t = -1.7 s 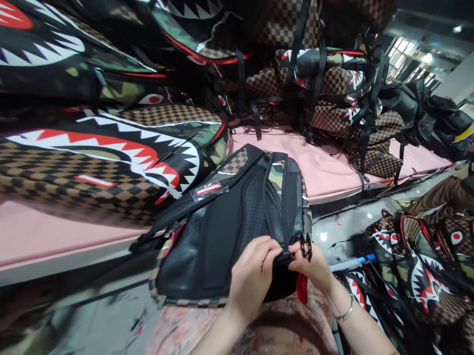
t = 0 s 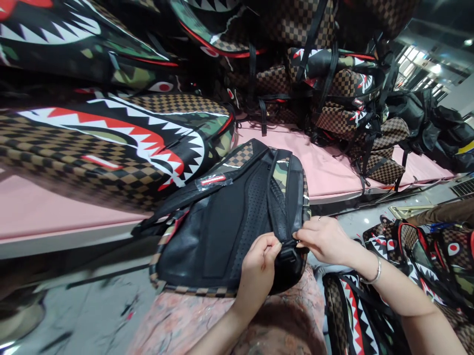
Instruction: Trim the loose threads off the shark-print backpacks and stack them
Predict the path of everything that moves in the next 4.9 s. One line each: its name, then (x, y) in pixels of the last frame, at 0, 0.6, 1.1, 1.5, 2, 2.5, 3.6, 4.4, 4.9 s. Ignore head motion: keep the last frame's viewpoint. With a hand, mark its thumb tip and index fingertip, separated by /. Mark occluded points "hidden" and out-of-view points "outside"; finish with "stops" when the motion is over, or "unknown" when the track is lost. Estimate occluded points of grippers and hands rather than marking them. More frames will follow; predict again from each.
black thread snips with red ribbon: (301, 240) (303, 257) (295, 264) (300, 232) (299, 232) (305, 232) (301, 242) (296, 253) (303, 253)
left hand: (277, 243)/(278, 252) (266, 225)/(272, 244) (277, 224)/(273, 232) (272, 225)/(272, 227) (273, 226)/(272, 231) (275, 226)/(275, 230) (276, 216)/(274, 221) (298, 242)/(285, 246) (293, 233)/(292, 238)
right hand: (297, 245)/(297, 243) (288, 267)/(292, 256) (289, 265)/(288, 246) (301, 234)/(298, 229) (297, 235)/(294, 230) (301, 234)/(298, 229) (289, 247)/(290, 239) (296, 246)/(290, 253) (299, 244)/(295, 243)

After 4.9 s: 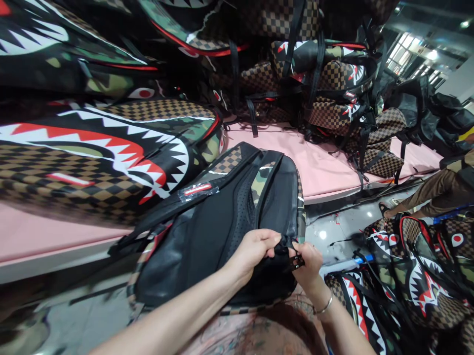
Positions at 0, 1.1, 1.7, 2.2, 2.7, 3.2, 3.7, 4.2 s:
black thread snips with red ribbon: (297, 259) (313, 253) (313, 253) (311, 250) (308, 250) (311, 246) (297, 250) (308, 250)
left hand: (284, 240)/(283, 246) (287, 250)/(291, 252) (288, 250)/(292, 251) (288, 251)/(290, 251) (289, 252)/(291, 250) (282, 238)/(276, 259) (287, 232)/(275, 253) (287, 232)/(277, 253)
right hand: (293, 250)/(289, 249) (306, 255)/(302, 252) (307, 254)/(304, 254) (304, 253)/(302, 249) (305, 253)/(303, 248) (307, 250)/(306, 250) (303, 256)/(300, 245) (306, 253)/(303, 247)

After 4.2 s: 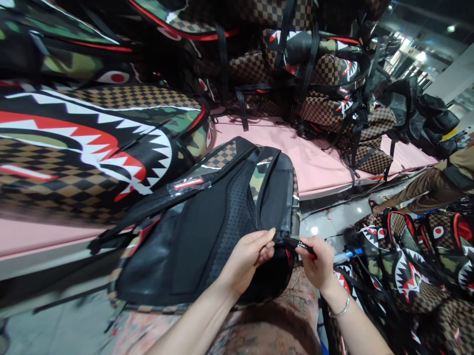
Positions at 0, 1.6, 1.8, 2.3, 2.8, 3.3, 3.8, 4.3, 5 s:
shark-print checkered backpack with black back panel: (211, 225) (214, 230) (217, 233) (213, 238) (223, 234) (215, 239) (213, 233) (212, 233) (222, 227)
black thread snips with red ribbon: (301, 246) (301, 237) (291, 240) (309, 257) (295, 255) (271, 256) (249, 259) (252, 237) (255, 227)
left hand: (280, 228)/(269, 249) (274, 243)/(275, 251) (264, 242)/(270, 249) (261, 273)/(278, 271) unknown
right hand: (299, 249)/(296, 242) (286, 248)/(287, 234) (277, 251)/(280, 234) (297, 257)/(298, 268) (277, 260)/(290, 269) (266, 262)/(266, 254) (235, 269)/(236, 264) (246, 245)/(246, 242) (234, 239)/(248, 247)

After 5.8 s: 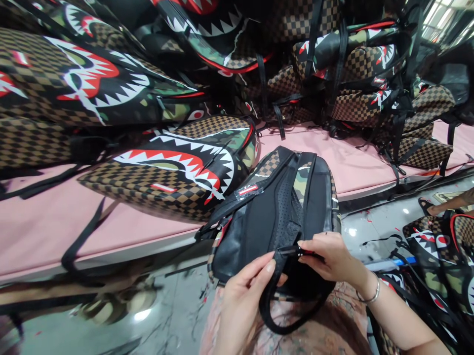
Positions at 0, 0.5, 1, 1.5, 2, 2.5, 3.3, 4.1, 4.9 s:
shark-print checkered backpack with black back panel: (276, 223) (276, 224) (267, 234) (264, 225) (262, 224) (254, 221) (272, 219) (280, 219) (269, 212)
black thread snips with red ribbon: (298, 251) (325, 246) (268, 182) (256, 191) (250, 189) (270, 187) (279, 195) (287, 190) (282, 177)
left hand: (276, 267)/(274, 255) (278, 276)/(282, 289) unknown
right hand: (302, 262)/(299, 250) (317, 245)/(314, 242) (264, 181)/(265, 181) (260, 192)/(260, 192) (247, 192)/(250, 192) (268, 184)/(271, 188) (277, 198)/(278, 198) (284, 189)/(284, 193) (280, 180)/(280, 180)

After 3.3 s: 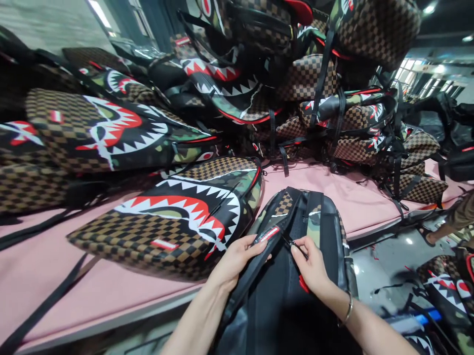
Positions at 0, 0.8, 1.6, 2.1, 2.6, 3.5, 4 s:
shark-print checkered backpack with black back panel: (290, 278) (298, 277) (287, 269) (279, 262) (277, 264) (272, 271) (271, 276)
black thread snips with red ribbon: (295, 246) (302, 239) (297, 225) (290, 220) (289, 223) (278, 229) (291, 234)
left hand: (272, 245)/(271, 244) (281, 250)/(279, 241) (270, 253)/(275, 237) (263, 249)/(272, 234) (263, 248)/(271, 236) (266, 248)/(272, 240) (255, 238)/(256, 236)
right hand: (293, 249)/(293, 249) (300, 239)/(300, 243) (296, 229)/(294, 228) (290, 224)/(290, 223) (288, 226)/(287, 225) (274, 236)/(273, 234) (288, 237)/(288, 234)

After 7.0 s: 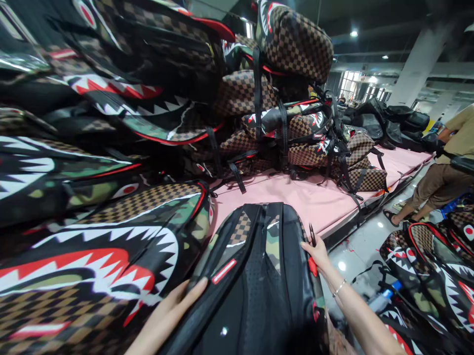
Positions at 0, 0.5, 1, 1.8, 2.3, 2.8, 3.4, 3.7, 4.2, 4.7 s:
shark-print checkered backpack with black back panel: (253, 286) (253, 221) (228, 240) (239, 238) (237, 238) (238, 239) (238, 240) (241, 239) (259, 232) (261, 233)
black thread snips with red ribbon: (313, 237) (322, 247) (281, 267) (291, 268) (286, 258) (284, 256) (284, 257) (294, 257) (307, 207) (295, 196)
right hand: (302, 244)/(309, 244) (303, 239)/(316, 251) (272, 266)/(277, 277) (298, 271)/(289, 293) (295, 261)/(286, 285) (292, 261)/(286, 283) (292, 260)/(285, 283) (304, 260)/(294, 281) (298, 205)/(300, 198) (290, 200)/(288, 194)

